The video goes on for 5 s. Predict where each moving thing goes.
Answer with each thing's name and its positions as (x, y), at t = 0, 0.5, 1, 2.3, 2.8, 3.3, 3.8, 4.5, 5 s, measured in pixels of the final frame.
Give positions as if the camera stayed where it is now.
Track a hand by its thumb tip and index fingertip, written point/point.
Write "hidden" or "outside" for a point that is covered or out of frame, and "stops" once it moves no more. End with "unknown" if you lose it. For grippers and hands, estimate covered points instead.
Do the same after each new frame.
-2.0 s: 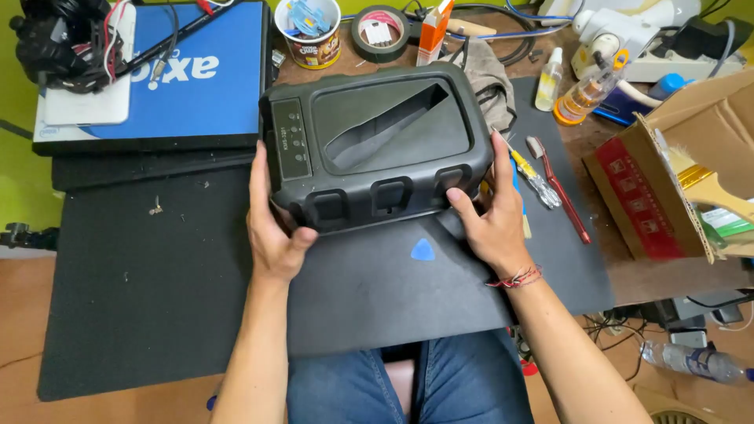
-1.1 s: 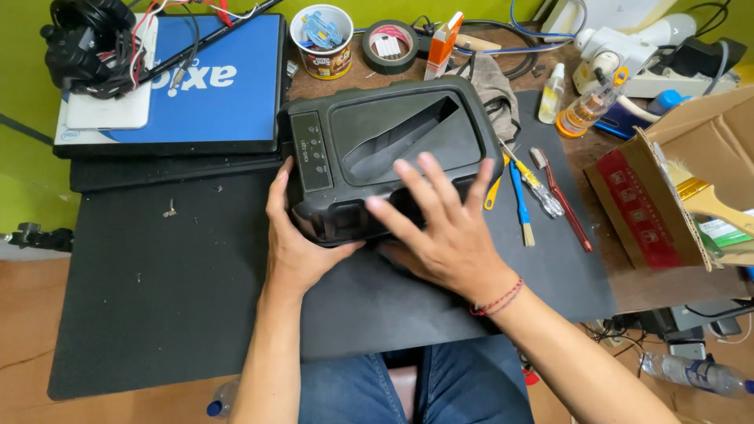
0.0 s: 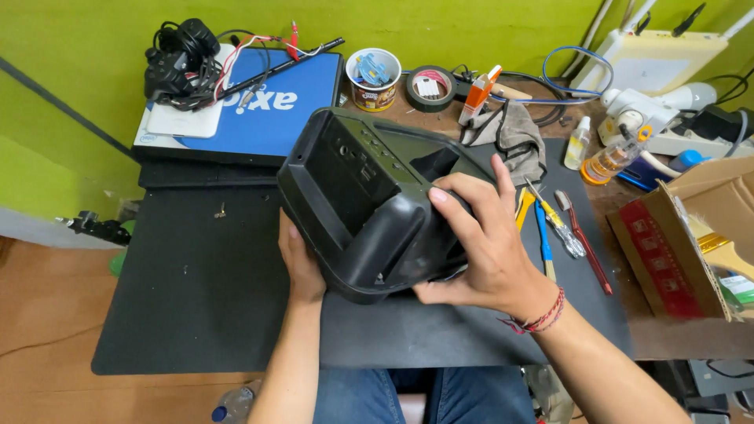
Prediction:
black portable speaker: (383, 200) (390, 157) (398, 182) (395, 176) (391, 180) (381, 160) (387, 156) (406, 165) (407, 160)
left hand: (292, 227)/(301, 188) (336, 181)/(324, 121) (323, 215)/(331, 170) (314, 202)/(314, 169) (279, 190)/(320, 191) (284, 184)/(326, 206) (285, 187)/(320, 206) (331, 216)/(312, 187) (347, 221)/(321, 185)
right hand: (407, 281)/(434, 194) (440, 228)/(503, 117) (462, 171)/(446, 160) (453, 179)/(456, 168) (452, 203)/(470, 158) (406, 202)/(418, 153) (410, 211)/(427, 164) (432, 250)/(461, 182) (436, 241)/(462, 184)

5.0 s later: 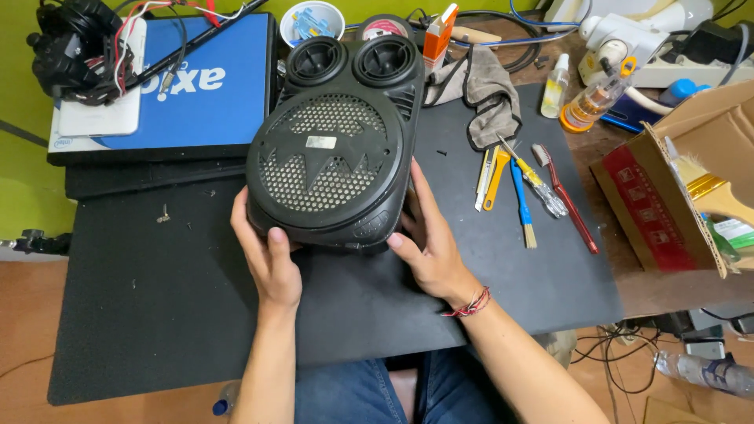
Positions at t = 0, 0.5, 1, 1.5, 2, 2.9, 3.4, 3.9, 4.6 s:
black portable speaker: (338, 144) (333, 138) (331, 141) (335, 138) (339, 148) (350, 132) (353, 139) (338, 146) (339, 142)
left hand: (275, 226)/(245, 186) (361, 238)/(238, 186) (365, 238)/(243, 183) (252, 223)/(252, 192) (282, 231)/(280, 201) (279, 202)/(265, 187) (249, 226)/(251, 169) (217, 210)/(196, 71) (213, 148)/(187, 35)
right hand: (382, 237)/(409, 163) (388, 227)/(402, 165) (394, 244)/(390, 232) (400, 168)/(414, 134) (416, 173)/(410, 137) (433, 215)/(442, 139) (461, 189)/(447, 162) (471, 113)/outside (456, 91)/outside

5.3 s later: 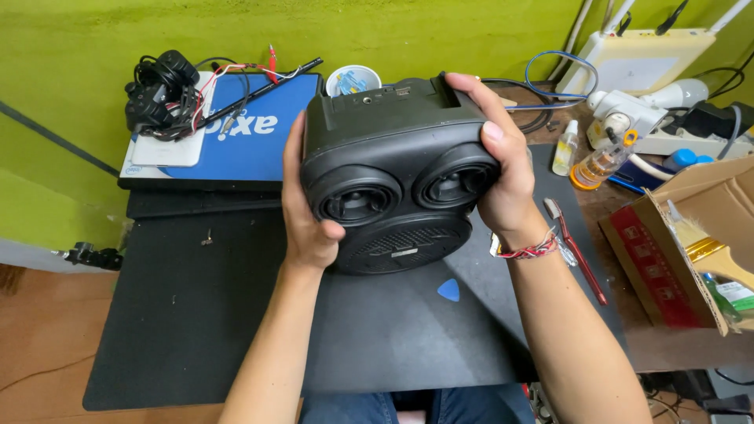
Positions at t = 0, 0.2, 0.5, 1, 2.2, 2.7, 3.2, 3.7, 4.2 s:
black portable speaker: (398, 173) (399, 172) (396, 174) (398, 173) (408, 206) (409, 180) (403, 182) (404, 201) (393, 194)
left hand: (334, 230)/(303, 116) (369, 239)/(314, 139) (366, 242)/(346, 181) (348, 187)/(348, 157) (343, 261)/(356, 199) (334, 213)/(356, 172) (321, 201)/(345, 167) (316, 186)/(371, 179) (324, 197)/(370, 191)
right hand: (492, 130)/(449, 82) (513, 135)/(466, 83) (496, 168)/(454, 162) (477, 190)/(457, 142) (484, 225)/(461, 192) (490, 214)/(473, 178) (480, 201)/(453, 171) (444, 215)/(469, 137) (439, 299)/(494, 213)

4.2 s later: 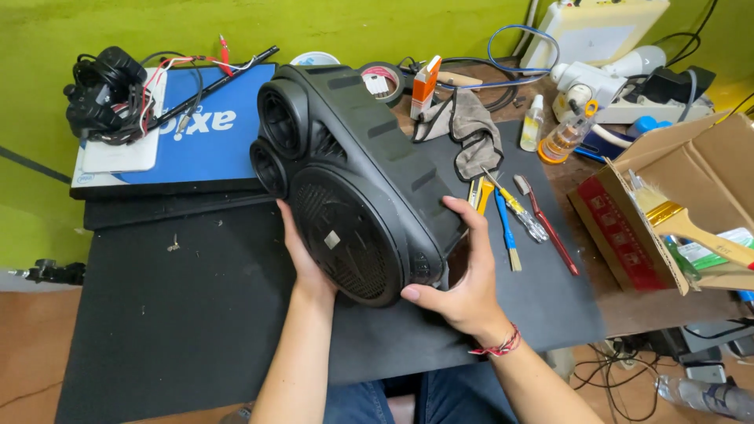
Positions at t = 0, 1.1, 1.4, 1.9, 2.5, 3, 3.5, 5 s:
black portable speaker: (356, 185) (382, 193) (381, 206) (382, 197) (367, 191) (364, 185) (360, 182) (358, 182)
left hand: (286, 194)/(336, 183) (329, 205)/(340, 206) (315, 241)/(316, 257) (272, 209)/(291, 202) (264, 227)/(278, 211) (268, 233)/(270, 210) (275, 244)/(277, 206) (274, 246)/(272, 207)
right hand: (408, 289)/(458, 196) (405, 285)/(385, 248) (425, 294)/(405, 271) (456, 280)/(472, 218) (459, 205)/(454, 156) (443, 204)/(451, 157) (445, 207)/(460, 181) (421, 212)/(453, 165)

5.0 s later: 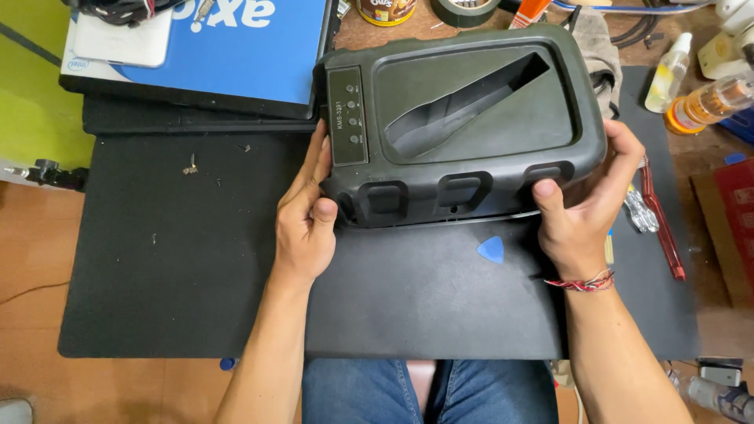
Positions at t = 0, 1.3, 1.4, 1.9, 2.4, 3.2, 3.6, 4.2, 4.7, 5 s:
black portable speaker: (459, 127) (456, 131) (455, 131) (453, 134) (443, 134) (441, 136) (440, 135) (446, 135) stops
left hand: (328, 203)/(328, 145) (332, 197)/(328, 146) (331, 198)/(328, 147) (313, 172)/(306, 142) (326, 170)/(314, 139) (329, 168)/(326, 142) (329, 166)/(328, 140) (324, 173)/(313, 140) stops
right hand: (544, 186)/(604, 121) (555, 193)/(596, 141) (555, 193)/(597, 141) (629, 151)/(592, 123) (590, 150)/(571, 126) (571, 200)/(571, 162) (570, 189)/(568, 167) (579, 229)/(581, 219) (595, 222)/(582, 213) (576, 223)/(576, 213)

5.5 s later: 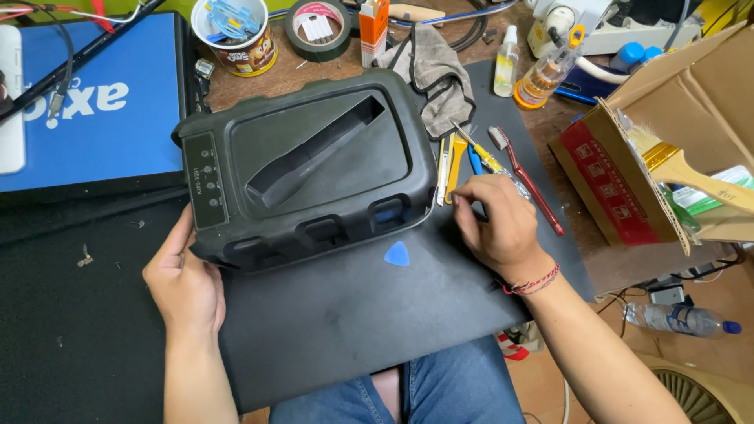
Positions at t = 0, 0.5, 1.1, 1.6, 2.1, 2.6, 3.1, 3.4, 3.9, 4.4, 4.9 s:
black portable speaker: (307, 168) (310, 170) (314, 165) (333, 153) (333, 153) (329, 151) (331, 148) stops
left hand: (205, 225)/(191, 198) (207, 226)/(194, 199) (198, 230)/(187, 205) (453, 246)/(441, 236) (404, 221)/(401, 214) (401, 223)/(395, 205) (394, 220)/(390, 201) stops
right hand: (458, 193)/(455, 190) (445, 212)/(434, 212) (464, 183)/(465, 180) (449, 205)/(441, 196) (439, 206)/(429, 203) (449, 204)/(441, 194) (460, 191)/(445, 182) (455, 188)/(443, 186) (456, 173)/(457, 169) (443, 190)/(440, 181) (447, 191)/(439, 178)

